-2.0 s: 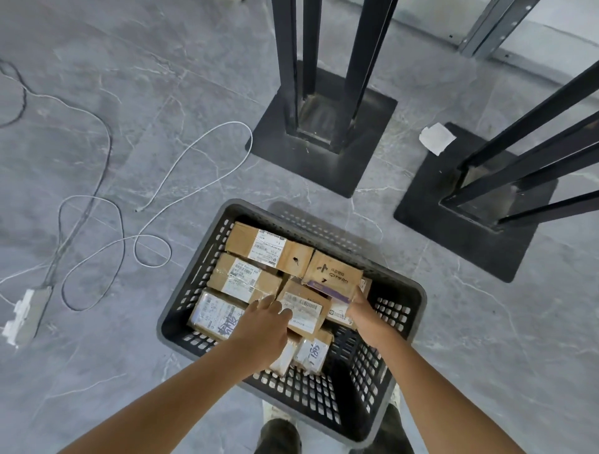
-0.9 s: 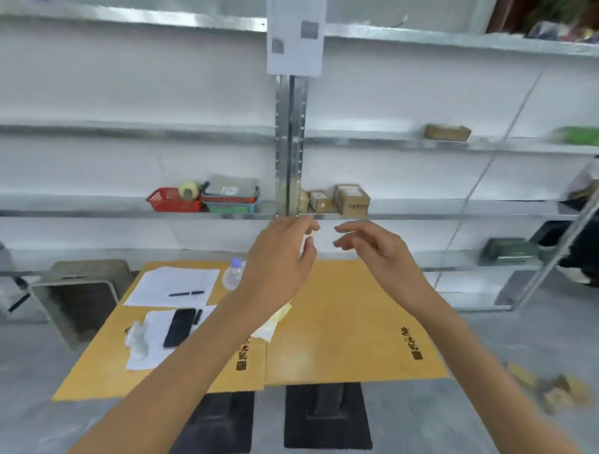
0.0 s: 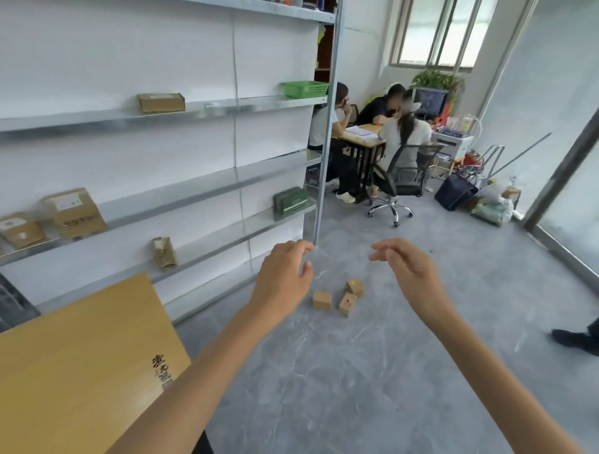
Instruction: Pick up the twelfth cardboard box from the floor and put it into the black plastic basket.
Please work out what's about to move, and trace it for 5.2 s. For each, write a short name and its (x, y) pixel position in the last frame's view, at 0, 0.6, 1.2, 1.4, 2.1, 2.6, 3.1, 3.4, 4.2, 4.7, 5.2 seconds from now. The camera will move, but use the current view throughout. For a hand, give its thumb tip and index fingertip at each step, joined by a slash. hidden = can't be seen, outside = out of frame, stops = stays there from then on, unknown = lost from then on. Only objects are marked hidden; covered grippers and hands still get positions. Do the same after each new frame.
small cardboard box with shipping label: (322, 301) (322, 301) (322, 301) (322, 301) (322, 301) (322, 301) (321, 300) (327, 267) (336, 135) (320, 119) (330, 127)
left hand: (307, 260)/(313, 246) (307, 213)/(311, 205) (315, 199)/(318, 194) (327, 198)/(328, 195) (317, 203)/(318, 203) (306, 247)/(307, 249) (312, 295)/(314, 296) (317, 262)/(318, 262) (324, 128)/(322, 130) (323, 123)/(316, 109) (333, 119)/(319, 116)
right hand: (389, 252)/(372, 249) (362, 208)/(350, 208) (366, 206)/(358, 206) (372, 206)/(364, 206) (357, 216)/(351, 217) (341, 258)/(338, 260) (330, 297)/(329, 297) (335, 267)/(334, 264) (347, 130)/(347, 135) (331, 116)/(331, 121) (337, 124)/(332, 120)

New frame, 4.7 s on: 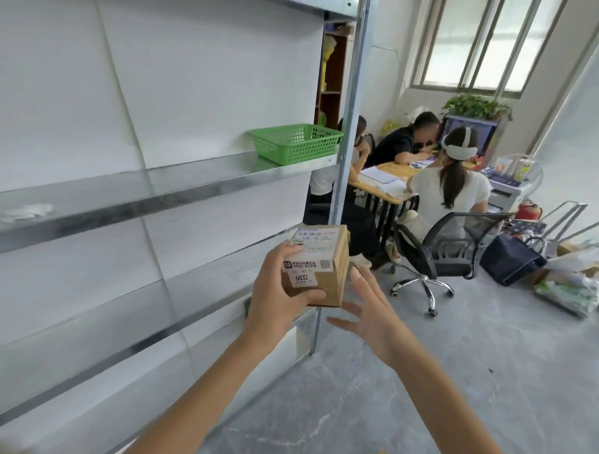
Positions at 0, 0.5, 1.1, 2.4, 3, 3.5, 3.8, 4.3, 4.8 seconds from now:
small cardboard box with shipping label: (316, 264) (359, 344) outside hidden hidden hidden hidden hidden hidden
left hand: (325, 291)/(304, 248) (366, 369)/(309, 311) outside unknown
right hand: (350, 271)/(347, 260) (376, 350)/(356, 311) outside unknown

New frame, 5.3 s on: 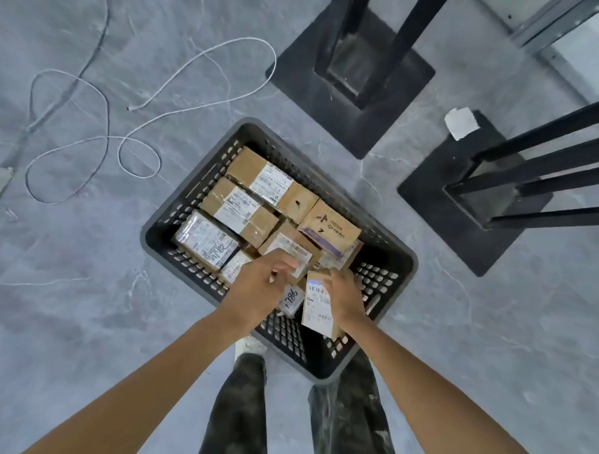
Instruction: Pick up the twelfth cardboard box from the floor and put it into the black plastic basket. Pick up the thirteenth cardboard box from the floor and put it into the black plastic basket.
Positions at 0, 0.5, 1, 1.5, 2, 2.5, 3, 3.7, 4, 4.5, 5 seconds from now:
small cardboard box with shipping label: (322, 303) (326, 312) (321, 304) (317, 304) (315, 310) (427, 385) hidden hidden hidden hidden hidden
left hand: (281, 270)/(300, 267) (286, 277)/(308, 273) (287, 282)/(305, 276) (291, 281)/(306, 276) (293, 290)/(307, 285) (445, 154)/(470, 146) unknown
right hand: (329, 284)/(330, 272) (346, 291)/(343, 295) (334, 328)/(332, 298) (320, 315)/(333, 280) (326, 310)/(327, 293) (438, 180)/(415, 174) unknown

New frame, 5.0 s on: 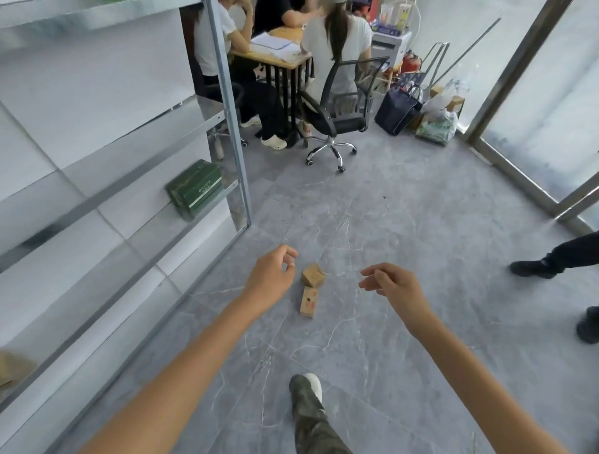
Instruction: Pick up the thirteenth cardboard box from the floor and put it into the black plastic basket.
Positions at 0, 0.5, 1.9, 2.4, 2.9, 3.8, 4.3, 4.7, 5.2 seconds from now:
long cardboard box with red print and a hole: (309, 301) (309, 301) (318, 257) (319, 91) (273, 49) (228, 233) outside hidden hidden
left hand: (290, 261)/(296, 256) (284, 239)/(289, 237) (304, 256)/(310, 253) (305, 96)/(308, 79) (289, 53)/(278, 40) (210, 216)/(150, 184) outside unknown
right hand: (379, 274)/(364, 275) (351, 248)/(341, 249) (326, 261)/(323, 252) (325, 99)/(332, 87) (279, 47)/(281, 34) (217, 190)/(206, 186) outside outside unknown

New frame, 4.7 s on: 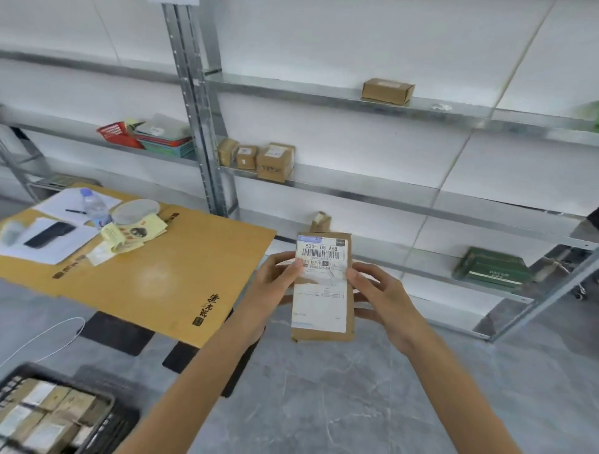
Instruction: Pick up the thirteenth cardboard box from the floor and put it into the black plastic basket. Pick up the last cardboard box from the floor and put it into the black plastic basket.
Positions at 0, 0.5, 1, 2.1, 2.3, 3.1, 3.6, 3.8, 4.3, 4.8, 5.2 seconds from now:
long cardboard box with red print and a hole: (323, 286) outside outside outside outside outside outside outside hidden hidden hidden
left hand: (300, 259)/(301, 254) (34, 336)/(54, 318) outside outside outside outside outside outside outside outside (172, 324)/(180, 333)
right hand: (347, 268)/(343, 266) (103, 332)/(121, 322) outside outside outside outside/(36, 449) outside/(33, 453) (6, 409)/(8, 411) outside outside outside

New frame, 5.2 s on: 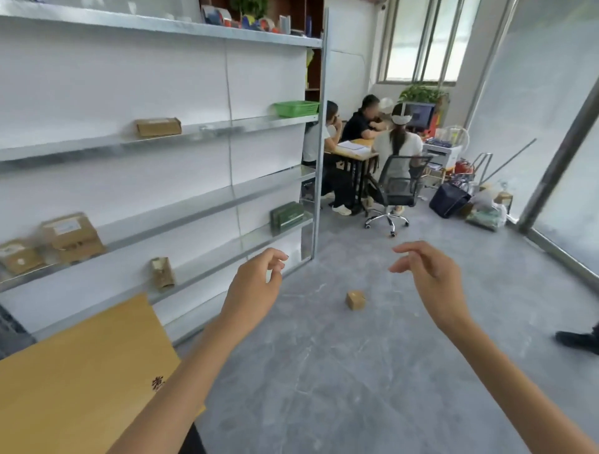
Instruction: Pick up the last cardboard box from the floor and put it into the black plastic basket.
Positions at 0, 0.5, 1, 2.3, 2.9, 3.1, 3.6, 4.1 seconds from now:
plain cube-shaped cardboard box: (355, 300) (355, 300) (355, 300) (355, 300) (355, 300) (358, 298) (369, 208) (354, 136)
left hand: (276, 267)/(289, 261) (320, 241)/(328, 238) (319, 219)/(324, 218) (349, 225)/(350, 226) (349, 293)/(346, 294) (351, 295)/(354, 296) (358, 206)/(360, 204) (357, 131)/(349, 134)
right hand: (412, 256)/(395, 252) (415, 254)/(401, 249) (390, 228)/(380, 225) (383, 227)/(378, 228) (366, 289)/(367, 290) (365, 295)/(365, 295) (376, 206)/(375, 204) (362, 134)/(362, 133)

